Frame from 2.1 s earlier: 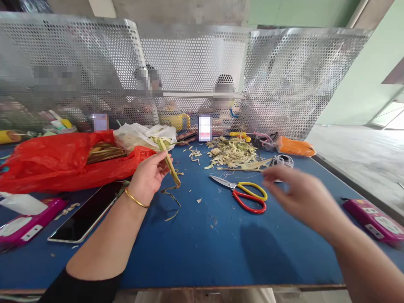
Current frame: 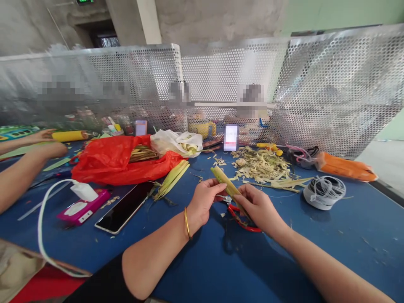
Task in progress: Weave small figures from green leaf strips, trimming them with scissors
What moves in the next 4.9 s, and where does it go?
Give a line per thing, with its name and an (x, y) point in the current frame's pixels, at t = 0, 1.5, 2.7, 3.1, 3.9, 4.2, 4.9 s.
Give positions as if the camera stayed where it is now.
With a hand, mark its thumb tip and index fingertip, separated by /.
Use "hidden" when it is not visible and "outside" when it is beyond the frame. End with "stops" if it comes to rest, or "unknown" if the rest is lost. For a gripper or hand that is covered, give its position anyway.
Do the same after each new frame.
green leaf: (229, 187) (238, 201) (234, 203) (234, 198) (238, 209) (240, 209) (245, 206)
left hand: (230, 185)/(228, 184) (241, 201)/(239, 196) (246, 202)/(237, 196) (230, 193)/(229, 193) (233, 184)/(226, 194) (225, 174)/(218, 184) (241, 165)/(239, 167)
right hand: (236, 194)/(239, 200) (236, 191)/(240, 195) (241, 194)/(235, 188) (240, 193)/(237, 186) (244, 197)/(241, 186) (245, 201)/(240, 176) (252, 190)/(249, 173)

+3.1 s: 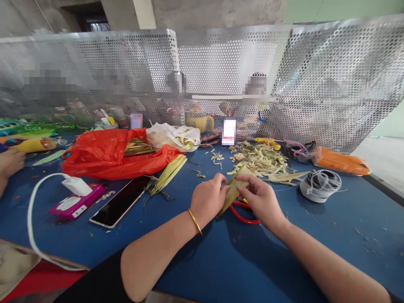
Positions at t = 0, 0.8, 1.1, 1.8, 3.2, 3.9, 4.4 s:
green leaf: (232, 192) (236, 203) (238, 203) (243, 199) (237, 172) (246, 174) (239, 166)
left hand: (228, 186)/(227, 187) (231, 178)/(224, 187) (224, 168)/(216, 178) (240, 159)/(237, 161) (235, 165)/(232, 170) (235, 174)/(232, 169) (232, 152)/(230, 163)
right hand: (238, 187)/(235, 180) (242, 191)/(239, 179) (243, 194)/(238, 170) (250, 184)/(248, 167) (242, 172)/(248, 181) (258, 161)/(261, 171) (251, 170)/(251, 177)

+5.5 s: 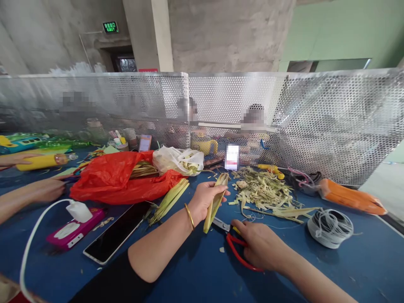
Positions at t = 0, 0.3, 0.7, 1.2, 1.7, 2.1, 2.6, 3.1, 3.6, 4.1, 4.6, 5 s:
green leaf: (215, 202) (210, 198) (210, 199) (211, 207) (218, 203) (234, 236) (228, 239) (232, 260) (246, 232) (245, 252) (239, 242) (242, 246)
scissors with red and yellow handles: (232, 235) (252, 209) (250, 212) (252, 208) (237, 231) (256, 259) stops
left hand: (228, 186)/(226, 188) (222, 181)/(222, 185) (223, 184)/(222, 189) (230, 194)/(226, 197) (232, 187)/(230, 186) (252, 212)/(245, 214) (241, 210)/(239, 215) (243, 224)/(239, 226) (250, 217)/(243, 215) (257, 229)/(249, 220) (249, 221)/(241, 217) (247, 219)/(240, 218)
right hand: (252, 246)/(234, 229) (248, 217)/(243, 205) (250, 214)/(244, 214) (243, 210)/(245, 213) (242, 232)/(237, 220) (248, 204)/(251, 210) (244, 223)/(246, 215) (241, 247)/(235, 255) (239, 231)/(250, 232) (249, 228)/(245, 219) (252, 222)/(258, 222) (251, 221)/(257, 223)

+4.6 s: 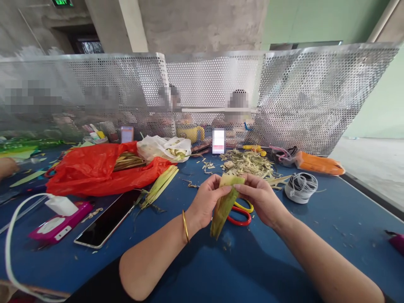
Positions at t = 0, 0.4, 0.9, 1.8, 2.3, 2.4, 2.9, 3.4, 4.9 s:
green leaf: (225, 205) (228, 208) (226, 212) (224, 216) (224, 216) (223, 216) (216, 210) (203, 193) (222, 219)
left hand: (234, 187)/(227, 185) (232, 186)/(226, 186) (233, 185)/(228, 184) (235, 186)/(232, 188) (233, 185)/(230, 187) (232, 185)/(230, 186) (225, 179)/(222, 184) (206, 170)/(203, 174) (234, 188)/(231, 195)

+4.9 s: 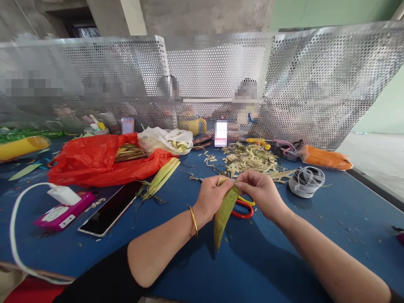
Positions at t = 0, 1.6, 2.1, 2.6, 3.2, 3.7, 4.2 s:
green leaf: (225, 212) (212, 193) (206, 186) (227, 211) (232, 219) (230, 221) (232, 215)
thin green leaf strips: hidden (224, 200) (299, 249) (262, 210) (258, 186) (253, 185) (261, 208)
left hand: (237, 181)/(234, 188) (216, 166)/(215, 176) (209, 162)/(207, 170) (240, 186)/(239, 193) (237, 183)/(237, 190) (238, 184)/(238, 190) (236, 180)/(235, 186)
right hand: (235, 183)/(238, 186) (239, 202)/(238, 206) (287, 187)/(292, 198) (236, 180)/(240, 184) (237, 186)/(240, 187) (238, 186)/(241, 190) (235, 183)/(240, 182)

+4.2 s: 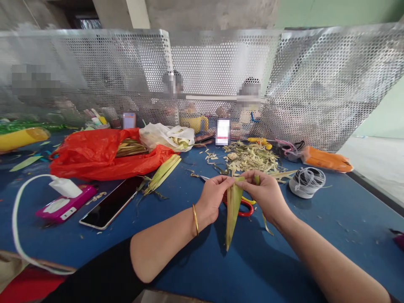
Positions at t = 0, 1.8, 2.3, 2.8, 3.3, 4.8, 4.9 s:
green leaf: (233, 212) (213, 192) (228, 201) (237, 215) (236, 216) stops
thin green leaf strips: (262, 206) (362, 286) (254, 210) (262, 212) (252, 185) (256, 183) (256, 183)
left hand: (238, 178)/(236, 184) (219, 165)/(216, 173) (234, 176)/(235, 179) (237, 182)/(238, 186) (238, 180)/(238, 187) (243, 183)/(243, 189) (242, 184)/(243, 189)

